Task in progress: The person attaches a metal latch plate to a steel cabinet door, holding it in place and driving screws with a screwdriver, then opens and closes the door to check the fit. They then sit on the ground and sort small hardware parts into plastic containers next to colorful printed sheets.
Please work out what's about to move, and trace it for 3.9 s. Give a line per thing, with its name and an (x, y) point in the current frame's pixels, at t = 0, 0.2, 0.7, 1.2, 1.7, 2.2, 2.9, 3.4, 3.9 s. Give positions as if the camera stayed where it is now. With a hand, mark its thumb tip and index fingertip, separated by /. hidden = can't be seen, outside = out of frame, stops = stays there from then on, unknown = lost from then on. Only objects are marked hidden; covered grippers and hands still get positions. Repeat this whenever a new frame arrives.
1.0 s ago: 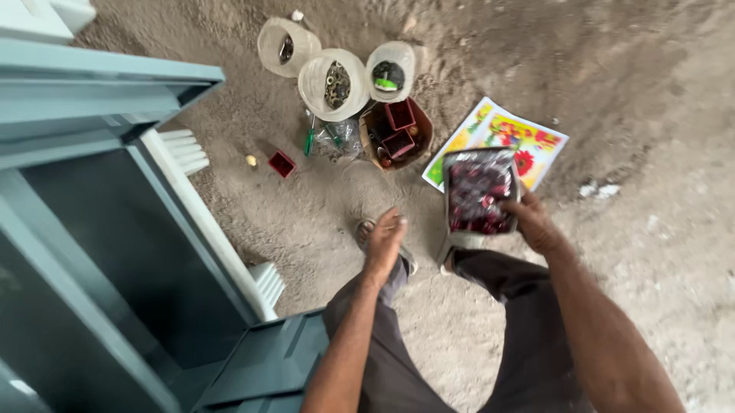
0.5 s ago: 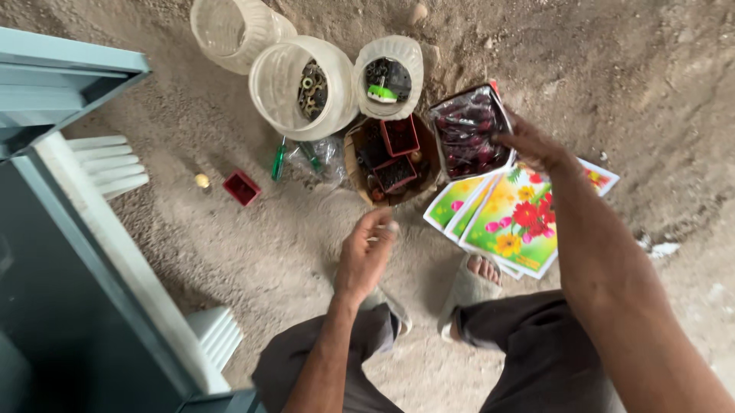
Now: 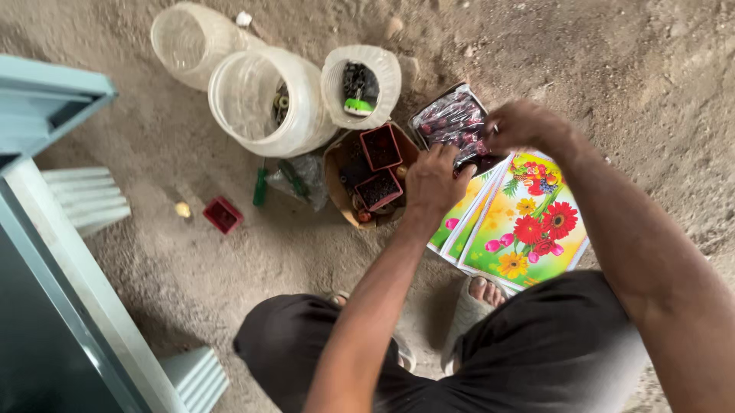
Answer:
cardboard box of plastic-wrapped maroon handles: (457, 128) (457, 128) (468, 131) (467, 125) (467, 125) (475, 117) (416, 135) stops
narrow clear plastic jar: (200, 46) (200, 46) (200, 46) (200, 46) (200, 46) (200, 46) (200, 46) (233, 46) (251, 103)
left hand: (467, 172)/(453, 155) (452, 153)/(448, 153) (460, 156)/(460, 149) (460, 155)/(464, 149) (465, 153)/(469, 140) (485, 162)/(485, 147) (353, 131)/(382, 132) (145, 156)/(163, 150) (255, 143)/(215, 106)
right hand: (484, 146)/(484, 136) (474, 159)/(468, 159) (508, 147)/(493, 142) (479, 153)/(483, 148) (489, 147)/(492, 137) (494, 144)/(504, 134) (378, 199)/(361, 179) (247, 93)/(238, 76) (307, 166)/(295, 154)

